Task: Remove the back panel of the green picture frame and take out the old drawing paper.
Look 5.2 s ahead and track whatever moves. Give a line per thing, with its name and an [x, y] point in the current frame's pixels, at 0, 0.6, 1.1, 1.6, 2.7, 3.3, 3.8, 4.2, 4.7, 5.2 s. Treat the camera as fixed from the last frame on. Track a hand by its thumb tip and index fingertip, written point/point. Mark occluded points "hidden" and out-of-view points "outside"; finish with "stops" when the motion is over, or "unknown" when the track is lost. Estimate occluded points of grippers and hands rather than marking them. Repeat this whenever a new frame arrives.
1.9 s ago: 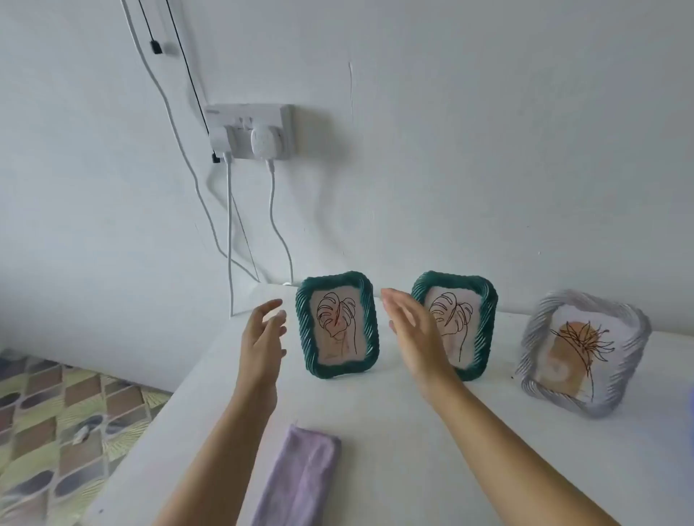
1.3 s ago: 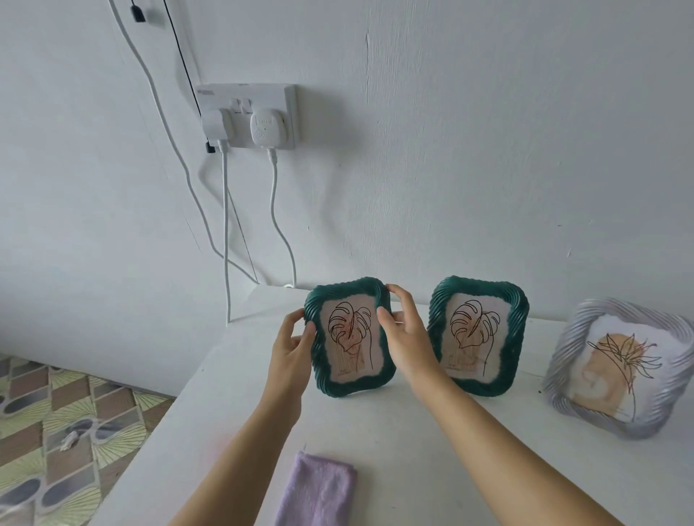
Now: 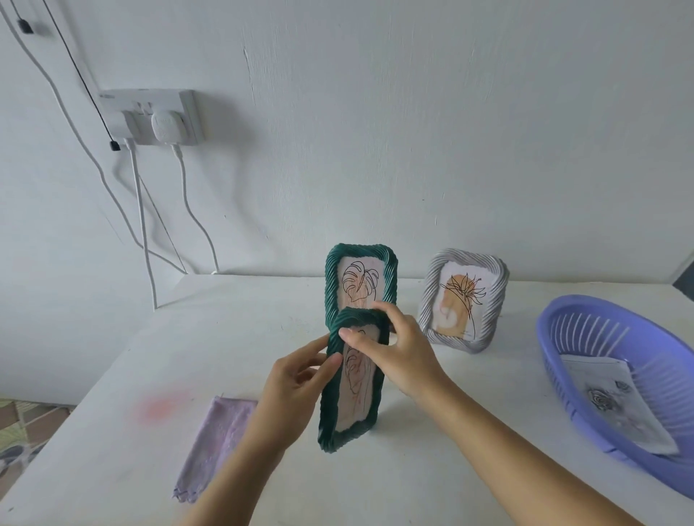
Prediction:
green picture frame: [354, 380] [398, 378] [390, 394] [379, 415] stops
brown cardboard back panel: hidden [394, 374] [387, 395] [377, 416] stops
left hand: [338, 356]/[344, 333] [386, 386]/[392, 369] [378, 385]/[373, 344] [369, 402]/[347, 370] [343, 363]/[345, 363] [344, 358]/[343, 360] [374, 391]/[368, 376] [376, 393]/[367, 380] [372, 392]/[368, 385] [381, 442]/[382, 421]
right hand: [343, 331]/[365, 301] [413, 317]/[407, 308] [428, 348]/[423, 333] [400, 382]/[395, 364] [373, 384]/[372, 374] [371, 384]/[374, 371] [397, 368]/[396, 364] [393, 359]/[399, 359] [409, 402]/[411, 388] [414, 460]/[421, 457]

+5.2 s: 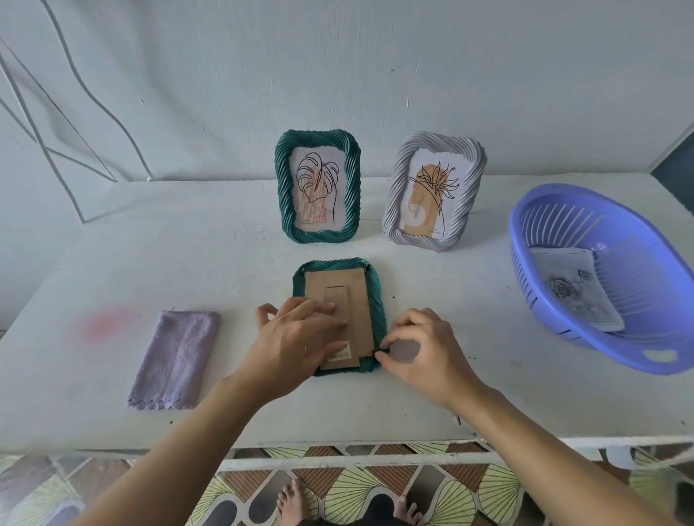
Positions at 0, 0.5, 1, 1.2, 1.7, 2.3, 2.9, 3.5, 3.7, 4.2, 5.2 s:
left hand: [342, 341]/[343, 322] [344, 340]/[343, 322] [344, 340]/[343, 322] [340, 340]/[340, 318] [302, 361]/[302, 351] [311, 359]/[302, 370] [304, 351]/[299, 362] [311, 328]/[298, 337] [314, 303]/[308, 286] [318, 305]/[302, 285] [321, 323]/[303, 286]
right hand: [374, 355]/[382, 351] [368, 349]/[378, 349] [377, 345]/[379, 346] [372, 335]/[373, 326] [334, 354]/[330, 330] [335, 357]/[332, 331] [335, 357]/[331, 331] [335, 339]/[332, 317] [345, 302]/[341, 282] [343, 297]/[347, 264] [338, 310]/[347, 292]

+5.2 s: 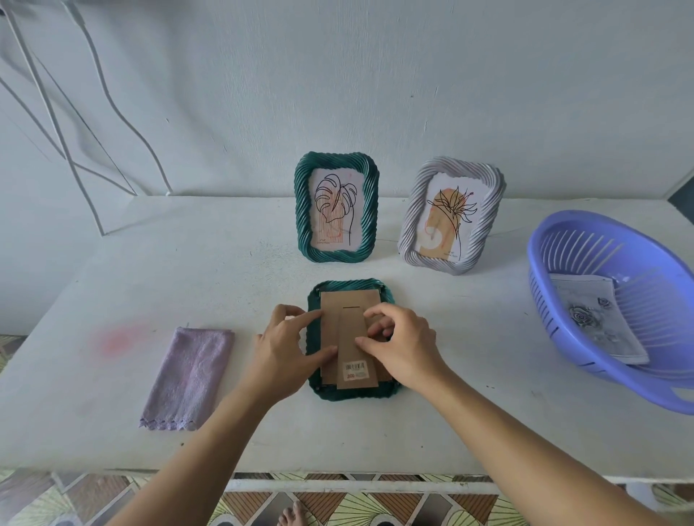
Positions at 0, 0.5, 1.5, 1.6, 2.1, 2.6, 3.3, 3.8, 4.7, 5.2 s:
brown cardboard back panel: [354, 337] [352, 334] [370, 309] [381, 308] [445, 311] [447, 313] [447, 323] [454, 323] stops
left hand: [336, 345]/[318, 306] [332, 332]/[314, 301] [350, 309]/[339, 266] [361, 306]/[350, 255] [457, 324]/[448, 293] [432, 317]/[428, 276] [437, 332]/[427, 320] [332, 304]/[331, 291] stops
right hand: [354, 332]/[363, 315] [355, 333]/[365, 312] [382, 306]/[408, 269] [400, 295]/[413, 270] [457, 283]/[445, 276] [445, 324]/[450, 297] [449, 336]/[457, 316] [385, 309]/[384, 297] [355, 315]/[360, 287] [358, 302]/[360, 285]

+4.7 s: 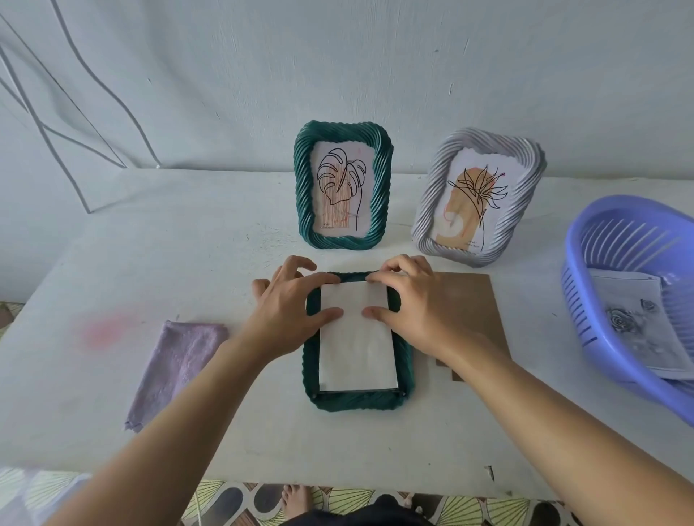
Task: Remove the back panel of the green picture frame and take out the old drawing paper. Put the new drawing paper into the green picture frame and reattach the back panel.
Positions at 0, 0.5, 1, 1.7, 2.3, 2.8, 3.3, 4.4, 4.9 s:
old paper with leaf drawing: [357, 336] [357, 335] [362, 337] [414, 330] [527, 335] [559, 340] [572, 342] [590, 357] [590, 357]
purple plastic basket: [640, 304] [640, 304] [640, 304] [640, 304] [640, 304] [643, 307] [682, 304] [693, 316] [676, 321]
left hand: [340, 306]/[337, 277] [336, 303]/[334, 279] [326, 293]/[327, 276] [362, 288]/[369, 272] [472, 293]/[479, 269] [503, 309]/[503, 286] [526, 312]/[525, 294] [552, 337]/[540, 324] [636, 277]/[629, 258]
right hand: [361, 312]/[367, 279] [364, 298]/[366, 280] [378, 282]/[377, 274] [437, 280]/[439, 256] [574, 317]/[584, 288] [596, 333]/[602, 302] [638, 325]/[645, 289] [600, 345]/[606, 308] [674, 294]/[669, 275]

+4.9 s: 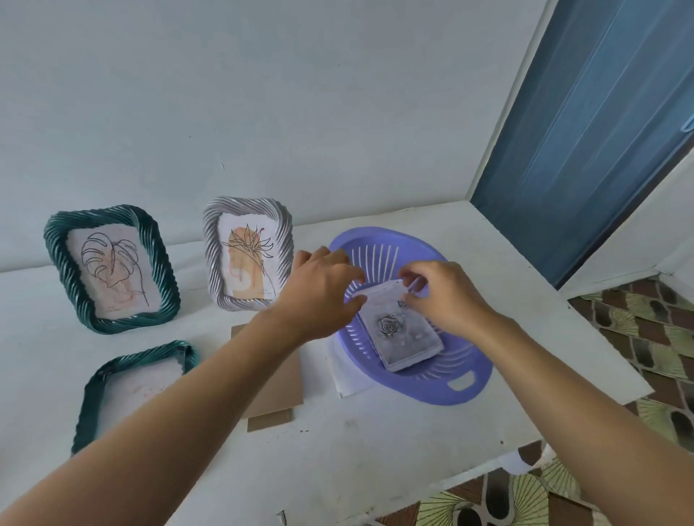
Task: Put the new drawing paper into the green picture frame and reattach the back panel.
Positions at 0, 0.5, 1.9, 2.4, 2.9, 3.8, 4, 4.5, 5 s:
new paper with rose drawing: [396, 324] [398, 328] [367, 280] [178, 351] [11, 399] [127, 414] [130, 419] [126, 425] [117, 430]
left hand: [366, 292]/[364, 277] [372, 309]/[354, 295] [322, 235]/[321, 231] [142, 349]/[141, 335] [6, 371]/[50, 370] [96, 390]/[94, 362] [96, 403]/[96, 370] [99, 412]/[99, 372] [88, 456]/[117, 407]
right hand: [405, 297]/[400, 282] [394, 322]/[380, 281] [374, 254]/[376, 243] [187, 315]/[196, 319] [19, 412]/[27, 364] [148, 388]/[159, 346] [143, 408]/[156, 358] [140, 420]/[157, 370] [133, 427]/[151, 384]

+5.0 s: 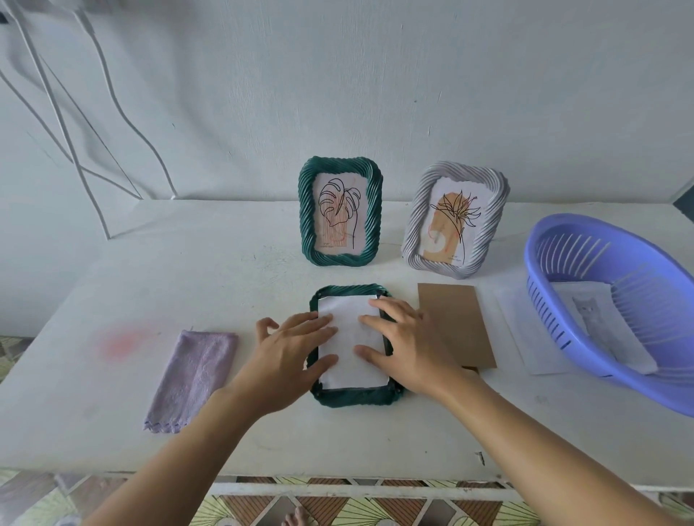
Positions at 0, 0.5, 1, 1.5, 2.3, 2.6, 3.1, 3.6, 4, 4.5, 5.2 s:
brown cardboard back panel: [455, 324] [455, 324] [455, 324] [455, 324] [455, 324] [455, 324] [455, 324] [455, 324] [452, 327] [445, 320] [411, 301]
left hand: [336, 355]/[338, 325] [332, 341]/[330, 308] [339, 350]/[334, 306] [334, 371]/[332, 311] [338, 371]/[335, 312] [338, 370]/[333, 310] [343, 358]/[341, 309] [427, 321]/[424, 299] [441, 315]/[437, 302] [436, 311]/[437, 298] [395, 277]/[405, 263]
right hand: [356, 343]/[360, 314] [358, 346]/[364, 314] [358, 352]/[365, 316] [357, 353]/[364, 315] [370, 355]/[369, 319] [368, 356]/[369, 318] [377, 336]/[378, 310] [460, 315]/[470, 299] [458, 318]/[473, 300] [453, 304]/[465, 271] [404, 307]/[400, 276]

